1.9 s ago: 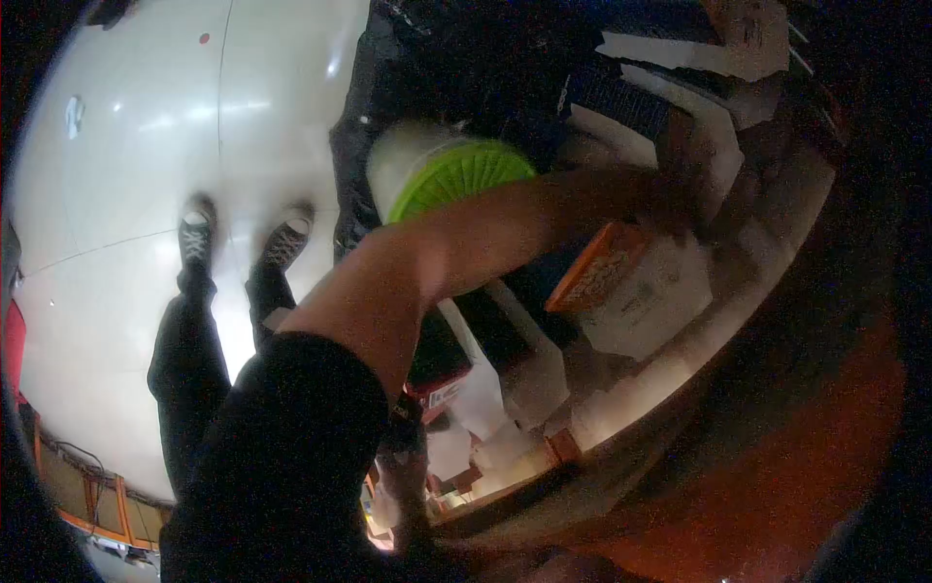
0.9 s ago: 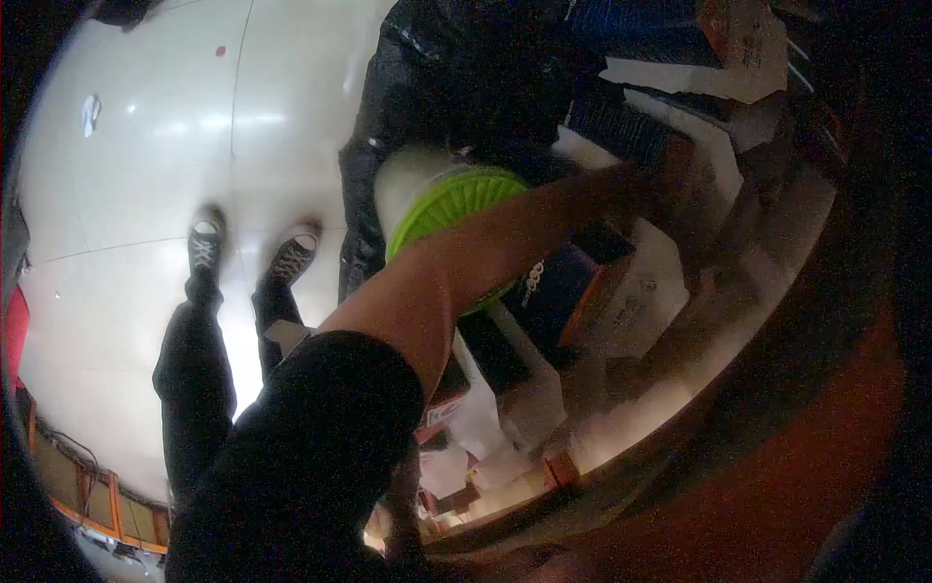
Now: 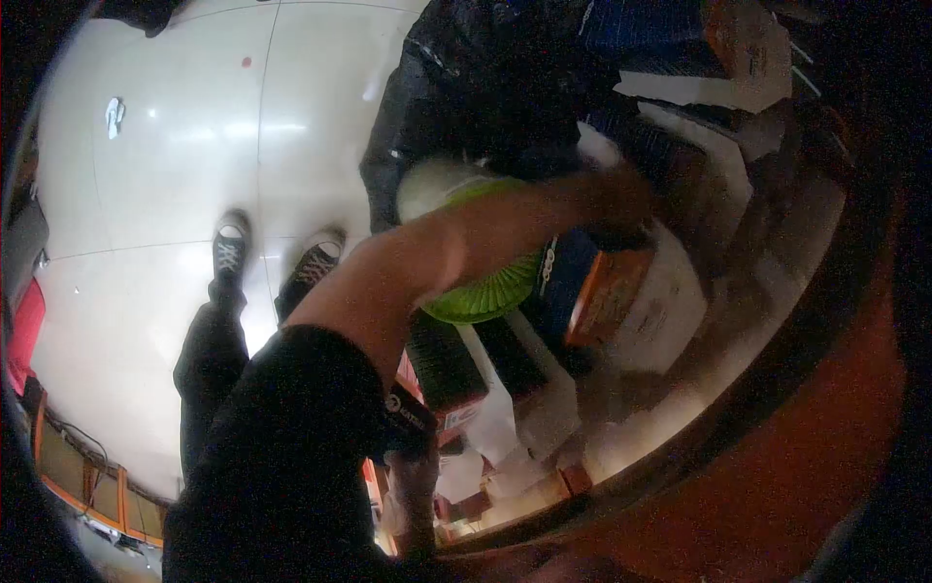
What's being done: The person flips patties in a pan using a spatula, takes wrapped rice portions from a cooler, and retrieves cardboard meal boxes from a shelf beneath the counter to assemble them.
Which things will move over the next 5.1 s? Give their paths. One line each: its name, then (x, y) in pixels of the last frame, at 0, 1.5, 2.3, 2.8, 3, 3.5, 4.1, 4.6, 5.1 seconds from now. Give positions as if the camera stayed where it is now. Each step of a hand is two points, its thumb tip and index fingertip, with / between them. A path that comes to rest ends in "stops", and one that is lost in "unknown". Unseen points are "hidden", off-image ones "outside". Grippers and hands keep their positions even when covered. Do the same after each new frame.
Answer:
large orange Mang Katsu box stack: (604, 294) (556, 93) (317, 498) (358, 544) (364, 535) (372, 535) (380, 532) stops
stack of blue meal boxes with orange lids: (408, 420) (370, 398) (366, 542) (317, 554) (313, 528) (322, 475) (359, 491) (359, 501) (353, 509)
left hand: (644, 218)/(647, 210) (378, 46)/(382, 26) (283, 533)/(268, 508) (367, 531)/(368, 524) (381, 519)/(384, 513) (397, 515)/(408, 505) (402, 507)/(414, 497) stops
right hand: (382, 449)/(418, 422) (395, 453)/(428, 412) (367, 554)/(383, 541) (314, 566)/(314, 563) (313, 538)/(311, 534) (327, 477)/(332, 472) (350, 493)/(362, 488) (353, 506)/(364, 495) (346, 513)/(351, 504)

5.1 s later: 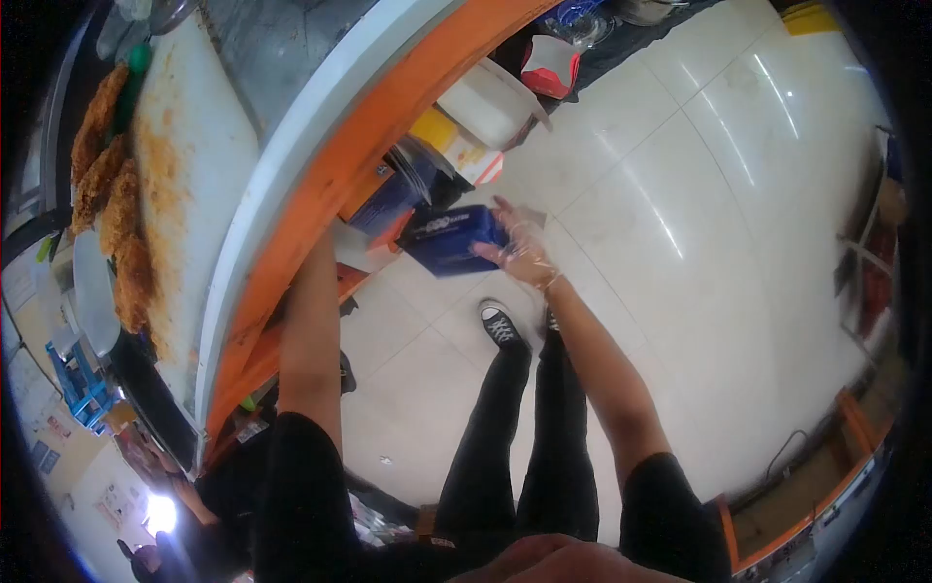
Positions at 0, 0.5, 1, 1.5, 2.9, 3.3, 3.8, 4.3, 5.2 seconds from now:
stack of blue meal boxes with orange lids: (454, 239) (417, 213) (412, 202) (408, 212) (381, 225) (440, 351) (519, 435) (489, 564) (311, 568)
left hand: (363, 154)/(350, 141) (405, 156)/(395, 135) (389, 148)/(380, 139) (377, 165)/(363, 154) (336, 269)/(343, 268) (437, 407)/(384, 350) (506, 525)/(513, 470) (485, 509)/(496, 482) outside
right hand: (476, 251)/(480, 217) (447, 233)/(438, 187) (439, 225)/(432, 180) (418, 218)/(419, 170) (413, 275)/(419, 260) (524, 433)/(547, 404) (623, 460)/(641, 428) outside (149, 532)/(154, 539)

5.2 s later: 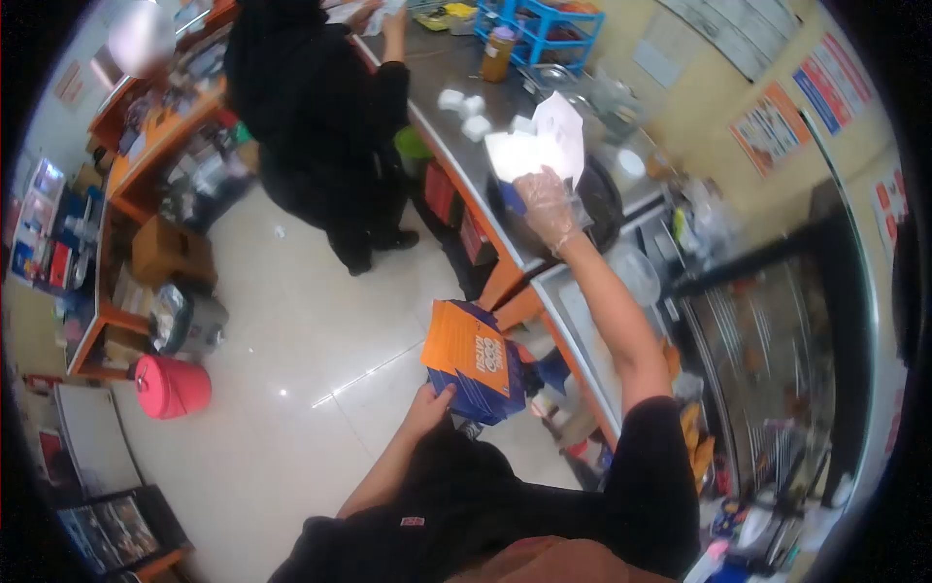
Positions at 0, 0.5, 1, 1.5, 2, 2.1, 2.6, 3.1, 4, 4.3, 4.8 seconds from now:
stack of blue meal boxes with orange lids: (475, 361) (464, 292) (515, 359) (484, 409) (466, 413) (467, 409) (475, 404) (484, 391) (496, 361) (475, 362) (460, 394)
blue meal box with white interior: (536, 157) (513, 89) hidden hidden hidden hidden hidden hidden hidden hidden hidden
blue meal box with white interior: hidden hidden hidden hidden hidden hidden hidden hidden (530, 426) (548, 412) (498, 413)
left hand: (453, 384)/(457, 391) (460, 316)/(464, 323) (508, 386)/(510, 393) (483, 417)/(488, 422) (460, 406)/(464, 408) (459, 405)/(462, 407) (466, 400)/(470, 402) (482, 396)/(484, 400) (480, 383)/(478, 391) (467, 381)/(464, 375) (482, 425)/(485, 424)
right hand: (531, 195)/(520, 185) (490, 211)/(501, 178) (542, 410)/(544, 376) (506, 439)/(510, 424) (493, 441)/(495, 424) (495, 439)/(498, 422) (494, 427)/(509, 413) (487, 427)/(521, 409) (552, 436)/(551, 435) (550, 433)/(549, 431) (504, 428)/(512, 427)

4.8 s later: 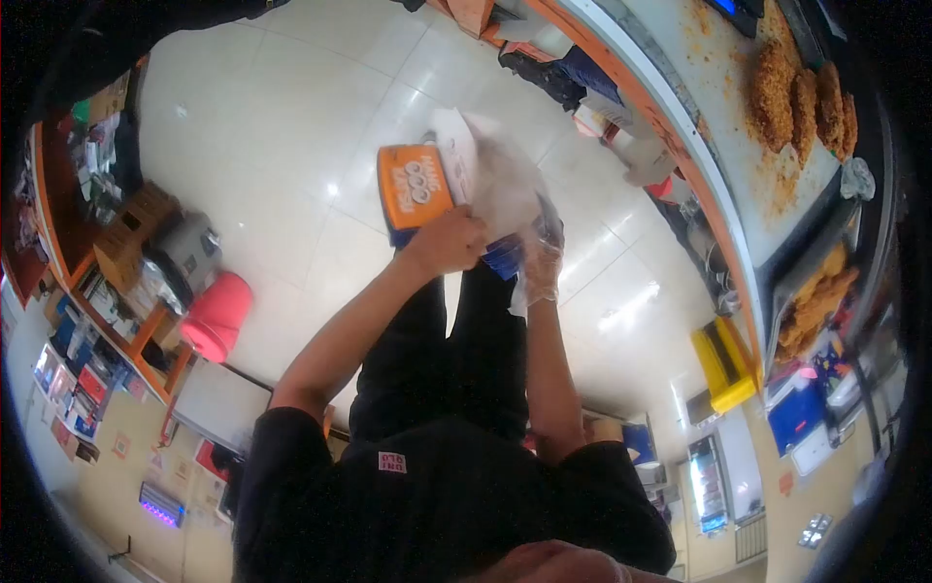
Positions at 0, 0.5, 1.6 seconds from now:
stack of blue meal boxes with orange lids: (418, 192) (437, 232) (464, 215)
blue meal box with white interior: (502, 197) (508, 232) (535, 231)
left hand: (476, 234)/(484, 225) (488, 250)/(486, 246) (451, 237)/(449, 243)
right hand: (520, 223)/(538, 209) (505, 245)/(535, 223) (542, 265)/(557, 249)

